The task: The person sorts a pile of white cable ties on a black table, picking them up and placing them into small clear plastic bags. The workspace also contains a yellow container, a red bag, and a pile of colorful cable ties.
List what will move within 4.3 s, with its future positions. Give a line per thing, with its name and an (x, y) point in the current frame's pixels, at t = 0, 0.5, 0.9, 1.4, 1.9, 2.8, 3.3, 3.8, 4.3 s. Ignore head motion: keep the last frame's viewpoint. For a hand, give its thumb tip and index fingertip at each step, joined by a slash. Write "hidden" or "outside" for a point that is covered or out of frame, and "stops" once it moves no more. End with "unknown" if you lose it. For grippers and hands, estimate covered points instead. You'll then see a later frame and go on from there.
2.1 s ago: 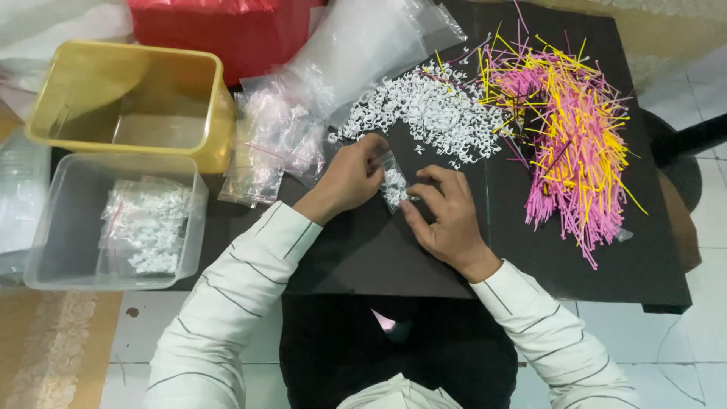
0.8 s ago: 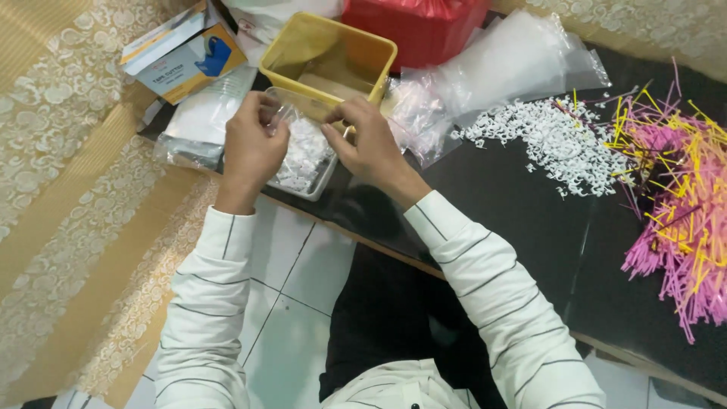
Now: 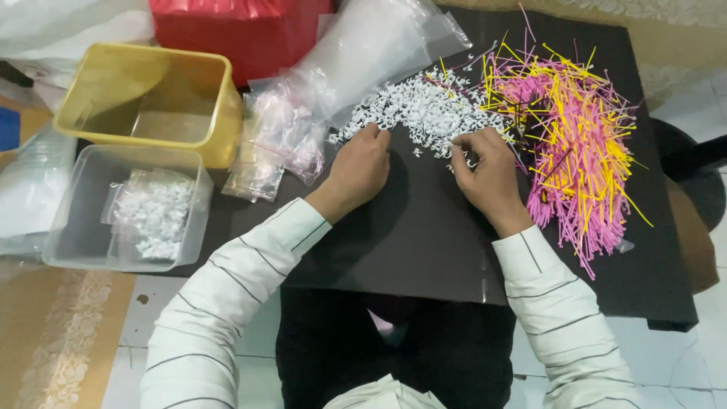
left hand: (383, 158)/(383, 149) (399, 159)/(391, 121) (379, 166)/(358, 128) (359, 162)/(354, 123) (343, 148)/(343, 139) (366, 173)/(372, 168) (376, 180)/(376, 169) (375, 179)/(373, 172) (373, 181)/(372, 175)
right hand: (456, 148)/(454, 143) (413, 126)/(408, 110) (405, 135)/(396, 117) (399, 155)/(391, 141) (390, 166)/(386, 154) (408, 155)/(402, 147) (416, 157)/(407, 147) (412, 163)/(408, 156) (394, 177)/(391, 172)

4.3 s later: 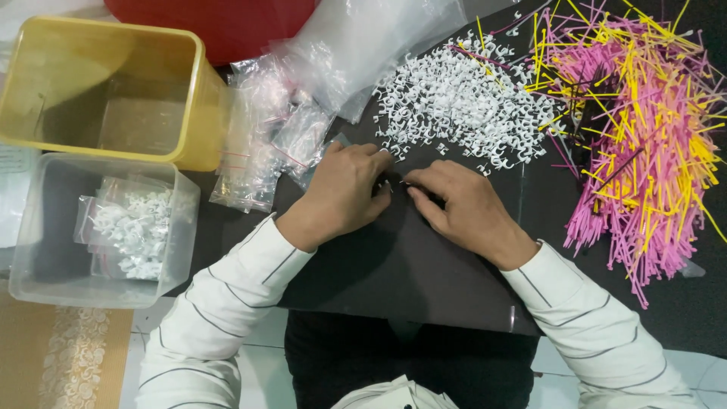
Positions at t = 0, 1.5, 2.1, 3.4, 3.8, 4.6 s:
left hand: (383, 189)/(382, 179) (373, 171)/(393, 154) (349, 154)/(358, 143) (379, 188)/(397, 166) (386, 190)/(391, 180) (400, 211)/(391, 197)
right hand: (409, 189)/(405, 182) (434, 170)/(414, 153) (432, 169)/(414, 156) (460, 171)/(441, 157) (424, 200)/(413, 190) (434, 197)/(419, 187)

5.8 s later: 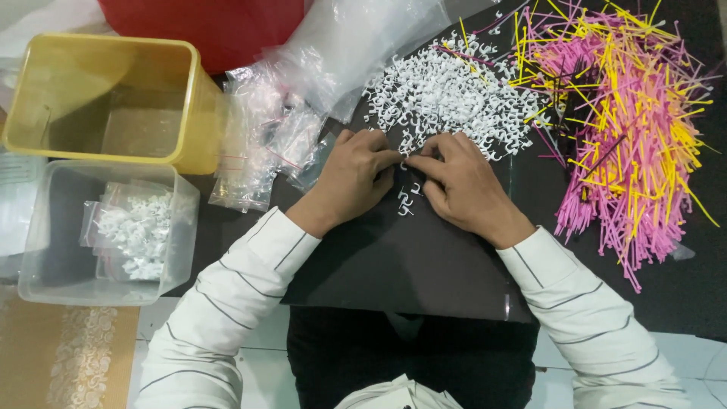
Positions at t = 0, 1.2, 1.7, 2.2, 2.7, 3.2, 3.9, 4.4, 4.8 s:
left hand: (387, 167)/(401, 159) (377, 171)/(396, 159) (382, 180)/(409, 162) (383, 162)/(405, 143) (392, 192)/(407, 173) (352, 155)/(365, 138) (362, 136)/(365, 140) (397, 188)/(393, 182) (418, 129)/(424, 107)
right hand: (429, 177)/(410, 165) (443, 168)/(421, 155) (462, 160)/(443, 150) (482, 149)/(464, 133) (468, 176)/(465, 169) (441, 161)/(437, 153) (409, 151)/(389, 134) (486, 119)/(476, 95) (459, 120)/(451, 104)

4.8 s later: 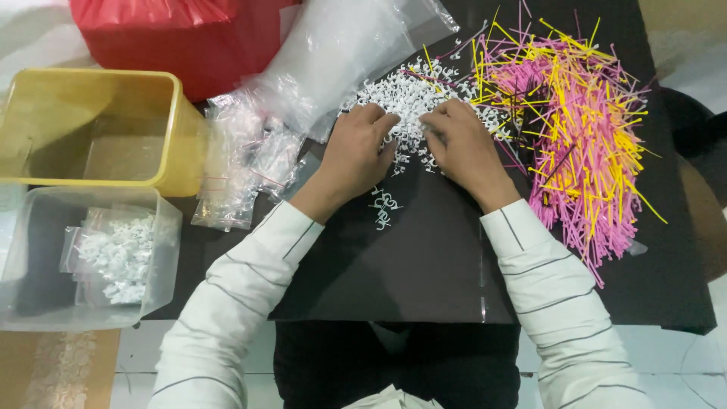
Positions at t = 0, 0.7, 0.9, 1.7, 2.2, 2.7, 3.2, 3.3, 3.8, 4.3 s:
left hand: (391, 145)/(395, 124) (394, 114)/(400, 112) (394, 123)/(402, 119) (367, 176)/(379, 173) (363, 178)/(377, 174) (371, 141)/(380, 114) (374, 129)/(381, 116) (376, 128)/(382, 118) (386, 122)/(396, 111) (379, 115)/(386, 116)
right hand: (428, 135)/(420, 121) (435, 120)/(428, 110) (432, 130)/(420, 122) (407, 169)/(394, 160) (411, 173)/(394, 168) (419, 129)/(411, 103) (401, 119)/(389, 108) (402, 114)/(391, 111) (414, 110)/(407, 101) (413, 136)/(405, 125)

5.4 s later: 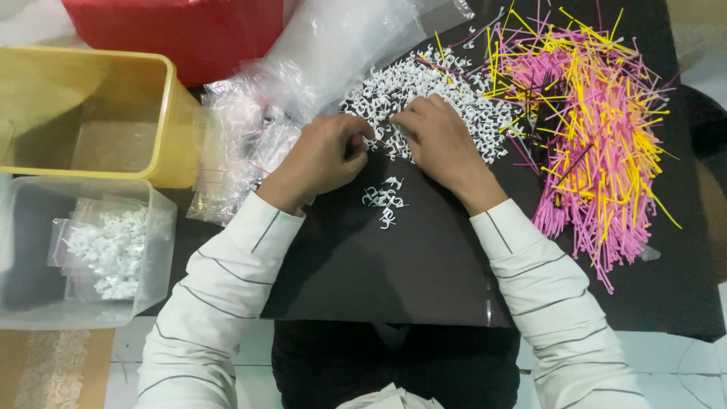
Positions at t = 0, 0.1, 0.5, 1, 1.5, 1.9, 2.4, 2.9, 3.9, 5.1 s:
left hand: (361, 152)/(371, 140) (364, 155)/(375, 143) (383, 179)/(393, 170) (382, 178)/(386, 177) (387, 185)/(393, 176) (377, 136)/(381, 120) (376, 134)/(386, 116) (379, 128)/(384, 118) (374, 174)/(385, 171) (392, 223)/(390, 188)
right hand: (404, 126)/(393, 124) (406, 122)/(395, 123) (415, 137)/(407, 132) (408, 172)/(398, 166) (428, 133)/(423, 118) (401, 123)/(397, 113) (406, 123)/(403, 117) (412, 132)/(407, 125) (396, 146)/(400, 139) (406, 213)/(396, 176)

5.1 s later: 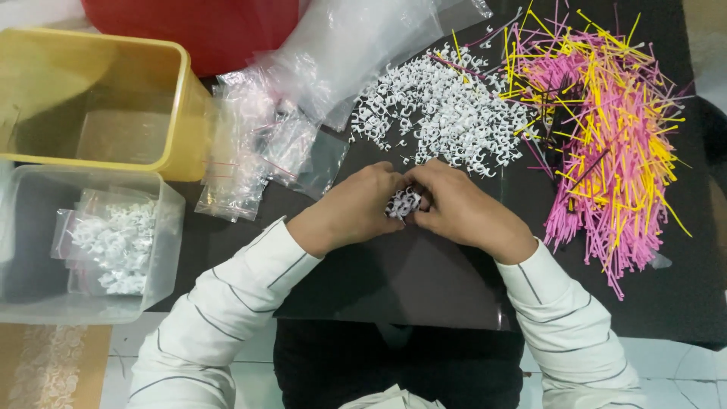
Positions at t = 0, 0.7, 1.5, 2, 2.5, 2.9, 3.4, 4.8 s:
left hand: (404, 226)/(401, 190) (375, 126)/(386, 118) (375, 121)/(375, 121) (380, 116)/(373, 127) (374, 113)/(374, 120) (372, 119)/(374, 123) (368, 128)/(371, 128) (359, 141)/(364, 133)
right hand: (418, 217)/(408, 179) (423, 169)/(415, 147) (399, 139)/(392, 125) (399, 135)/(395, 129) (395, 132)/(400, 126) (397, 132)/(403, 130) (398, 130)/(399, 130) (387, 134)/(386, 130)

